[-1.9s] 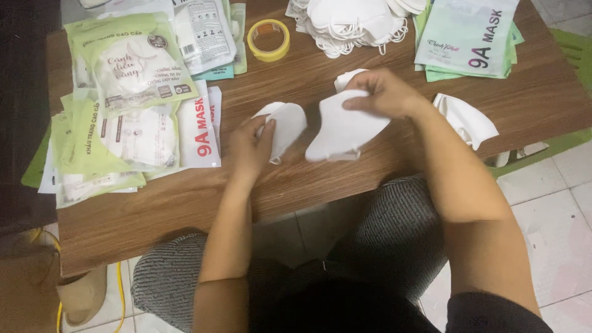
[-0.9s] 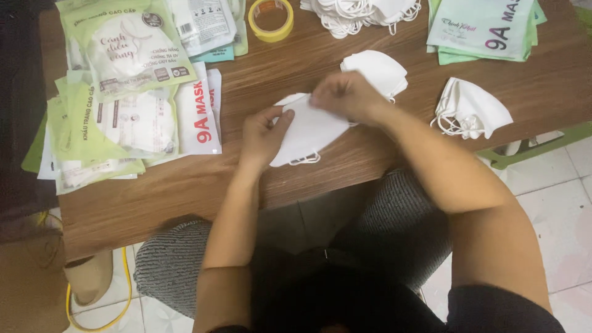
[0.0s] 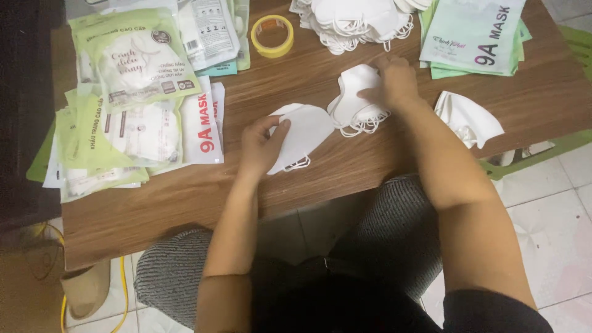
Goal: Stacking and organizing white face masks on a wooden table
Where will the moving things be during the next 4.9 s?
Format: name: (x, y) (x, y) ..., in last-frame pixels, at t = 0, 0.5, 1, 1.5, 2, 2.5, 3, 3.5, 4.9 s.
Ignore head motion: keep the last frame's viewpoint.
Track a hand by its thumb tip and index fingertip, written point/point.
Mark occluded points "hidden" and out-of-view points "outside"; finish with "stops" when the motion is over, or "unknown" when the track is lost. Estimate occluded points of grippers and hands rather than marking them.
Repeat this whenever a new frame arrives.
stack of white face masks: (298, 136) (280, 126) (294, 137) (298, 140) (300, 140) stops
white face mask: (301, 136) (282, 125) hidden hidden hidden hidden hidden hidden hidden
white face mask: (359, 93) (346, 98) (310, 133) (304, 139) (306, 140) (300, 141) (301, 143) (300, 146) hidden
white face mask: hidden hidden (368, 92) (368, 92) (368, 92) (368, 92) (358, 99) (357, 103) (310, 147)
left hand: (285, 123)/(290, 126) (270, 118)/(271, 114) (282, 122)/(284, 120) (283, 122)/(284, 122) (297, 127)/(294, 121) (287, 125)/(292, 123) (289, 125)/(293, 124) (288, 124)/(292, 124) (295, 126)/(297, 126)
right hand: (361, 96)/(368, 65) (362, 77)/(363, 74) (319, 112)/(319, 110) (307, 126)/(306, 122) (307, 128)/(306, 118) (352, 88)/(366, 66) (356, 100)/(373, 68) (364, 93)/(363, 72) (311, 127)/(311, 122)

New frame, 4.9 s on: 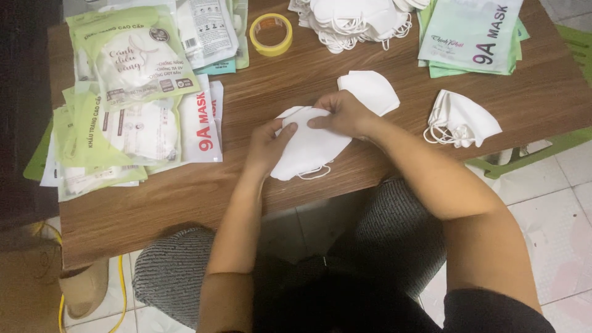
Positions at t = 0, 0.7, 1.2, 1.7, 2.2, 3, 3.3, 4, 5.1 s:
white face mask: (309, 143) (306, 143) (302, 141) (300, 142) (290, 139) hidden hidden hidden hidden
white face mask: (370, 91) (370, 91) (370, 91) (354, 101) (351, 99) (311, 141) (307, 137) (313, 137) (301, 138)
left hand: (294, 125)/(296, 125) (291, 124)/(294, 124) (288, 123)/(292, 114) (283, 120)/(289, 116) (277, 119)/(283, 118) (296, 122)/(297, 118) (287, 119)/(290, 111) (300, 132)/(293, 103) (286, 125)/(285, 118)
right hand: (310, 126)/(310, 121) (354, 102)/(368, 72) (354, 104)/(373, 72) (364, 90)/(372, 76) (362, 79)/(361, 73) (311, 123)/(311, 117) (306, 132)/(307, 87) (310, 131)/(310, 117) (358, 101)/(374, 76)

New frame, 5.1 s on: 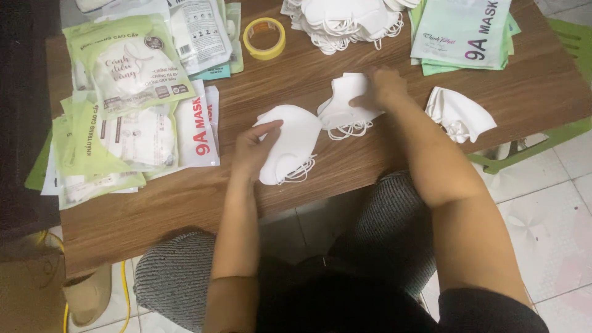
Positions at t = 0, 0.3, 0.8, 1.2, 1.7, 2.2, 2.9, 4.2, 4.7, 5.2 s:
stack of white face masks: (289, 143) (290, 145) (290, 146) (288, 145) (276, 143) (285, 141) (288, 143) (281, 144) (282, 143) (286, 141)
white face mask: (290, 142) (292, 144) (292, 145) (290, 144) (277, 142) hidden hidden hidden hidden hidden
white face mask: (350, 100) (350, 100) (352, 103) (351, 104) (312, 136) (279, 133) (280, 138) hidden hidden hidden
white face mask: hidden hidden hidden hidden hidden (362, 89) (345, 102) (300, 126) (291, 133) (285, 131)
left hand: (280, 129)/(280, 122) (280, 130)/(281, 124) (281, 131)/(282, 126) (280, 132)/(284, 127) (264, 113)/(274, 123) (280, 123)/(281, 126) (283, 127)/(283, 130) (276, 116)/(281, 115) (278, 116)/(284, 118) (262, 113)/(266, 113)
right hand: (351, 102)/(367, 77) (353, 101)/(368, 75) (363, 92)/(369, 74) (356, 74)/(360, 71) (324, 103)/(323, 95) (300, 108)/(299, 106) (345, 99)/(358, 71) (307, 98)/(306, 91) (302, 107)/(299, 98) (333, 82)/(335, 74)

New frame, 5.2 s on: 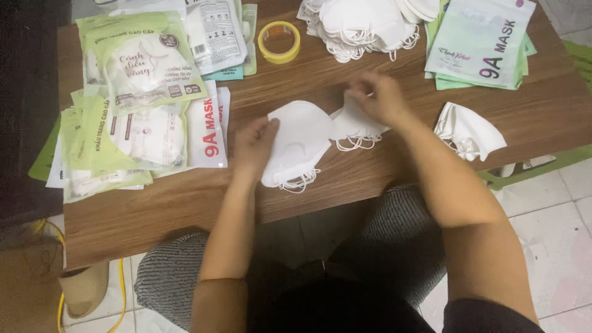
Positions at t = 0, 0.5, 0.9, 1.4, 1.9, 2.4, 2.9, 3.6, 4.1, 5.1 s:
stack of white face masks: (296, 150) (290, 149) (286, 152) (280, 152) (289, 151) (290, 151) (284, 147) (284, 146) (286, 148) (290, 149)
white face mask: (297, 141) (288, 136) (273, 142) (272, 133) hidden hidden hidden hidden hidden hidden
white face mask: (358, 117) (358, 117) (342, 115) hidden (272, 153) (273, 150) (266, 144) (265, 146) hidden hidden
white face mask: hidden hidden hidden hidden (351, 110) (351, 110) (351, 110) (337, 105) (291, 138) (280, 147)
left hand: (274, 121)/(278, 120) (265, 116)/(269, 115) (253, 126)/(257, 123) (252, 126)/(255, 123) (282, 135)/(284, 133) (282, 136)/(284, 133) (266, 127)/(270, 124) (262, 126)/(268, 128) (268, 128)/(272, 125) (278, 132)/(281, 129)
right hand: (348, 94)/(350, 86) (358, 112)/(373, 88) (364, 110)/(371, 86) (342, 115)/(346, 97) (304, 140)/(308, 130) (298, 140)/(302, 131) (361, 112)/(374, 90) (366, 79)/(371, 78) (324, 109)/(323, 108) (297, 134)/(299, 124)

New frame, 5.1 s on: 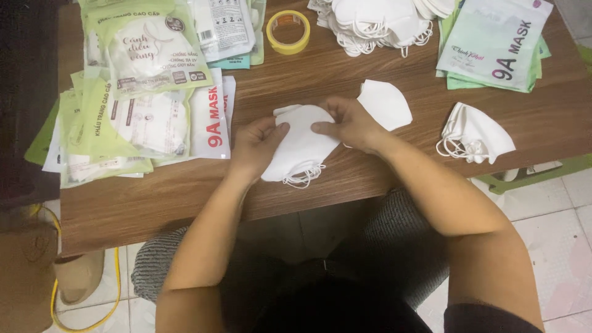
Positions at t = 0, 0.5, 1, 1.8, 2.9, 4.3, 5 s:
white face mask: (302, 142) (292, 136) (294, 136) (290, 145) hidden hidden hidden
white face mask: (386, 103) (386, 103) (386, 103) (368, 106) (311, 153) (300, 144) hidden
white face mask: hidden hidden hidden hidden (387, 105) (369, 109) (316, 140)
left hand: (287, 126)/(290, 122) (266, 122)/(269, 118) (271, 121)/(274, 115) (274, 127)/(276, 123) (297, 135)/(297, 130) (284, 126)/(287, 124) (288, 126)/(288, 123)
right hand: (308, 129)/(309, 119) (366, 99)/(376, 76) (369, 111)/(387, 81) (386, 78)/(387, 69) (315, 125)/(313, 121) (376, 84)/(378, 76) (326, 113)/(326, 112)

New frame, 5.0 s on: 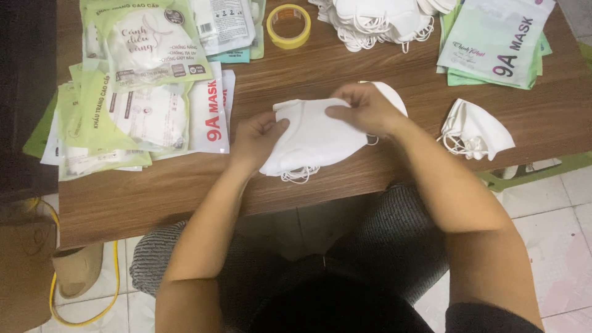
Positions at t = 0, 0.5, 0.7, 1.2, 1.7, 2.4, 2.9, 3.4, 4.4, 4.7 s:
white face mask: (316, 135) (308, 146) (309, 146) (302, 139) (300, 133) (295, 128) (299, 134) (300, 137) hidden hidden
white face mask: (391, 97) (391, 97) (391, 97) (391, 97) (391, 97) (391, 97) (391, 97) (365, 110) (314, 147) (306, 143)
left hand: (288, 121)/(288, 117) (294, 125)/(294, 121) (294, 126)/(295, 122) (288, 121)/(291, 117) (277, 123)/(279, 93) (271, 119)/(276, 104) (284, 126)/(286, 112) (283, 128)/(286, 118) (290, 121)/(291, 119) (281, 119)/(285, 117)
right hand: (327, 108)/(326, 107) (313, 122)/(312, 116) (312, 121)/(312, 116) (313, 124)/(313, 110) (338, 92)/(339, 84) (374, 107)/(385, 85) (374, 107)/(384, 89) (380, 94)/(379, 88) (315, 112)/(310, 110) (334, 96)/(332, 89)

